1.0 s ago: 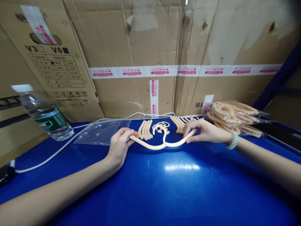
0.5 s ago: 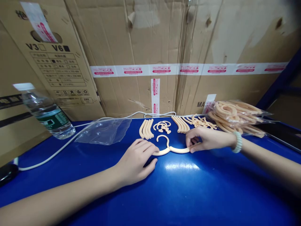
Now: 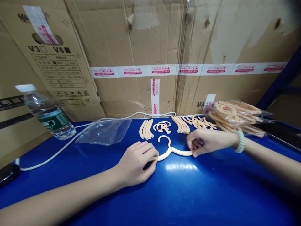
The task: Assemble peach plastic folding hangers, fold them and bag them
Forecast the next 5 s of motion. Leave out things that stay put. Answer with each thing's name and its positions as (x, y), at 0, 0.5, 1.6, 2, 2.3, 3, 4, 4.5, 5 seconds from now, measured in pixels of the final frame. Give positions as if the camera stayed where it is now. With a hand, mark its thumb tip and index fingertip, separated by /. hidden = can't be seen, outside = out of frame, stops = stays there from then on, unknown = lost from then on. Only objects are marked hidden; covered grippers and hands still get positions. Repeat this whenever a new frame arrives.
peach plastic folding hanger: (170, 149) (170, 149) (168, 144) (169, 145) (168, 144) (168, 142) stops
left hand: (154, 159)/(157, 160) (154, 159)/(157, 160) (149, 150)/(155, 152) (143, 150)/(150, 147) (141, 151)/(149, 145) (141, 148)/(145, 150) (139, 145)/(143, 142) stops
right hand: (192, 158)/(193, 154) (191, 160)/(195, 155) (188, 150)/(192, 149) (193, 146)/(191, 143) (192, 145)/(191, 144) (194, 144)/(199, 146) (196, 143)/(202, 146) stops

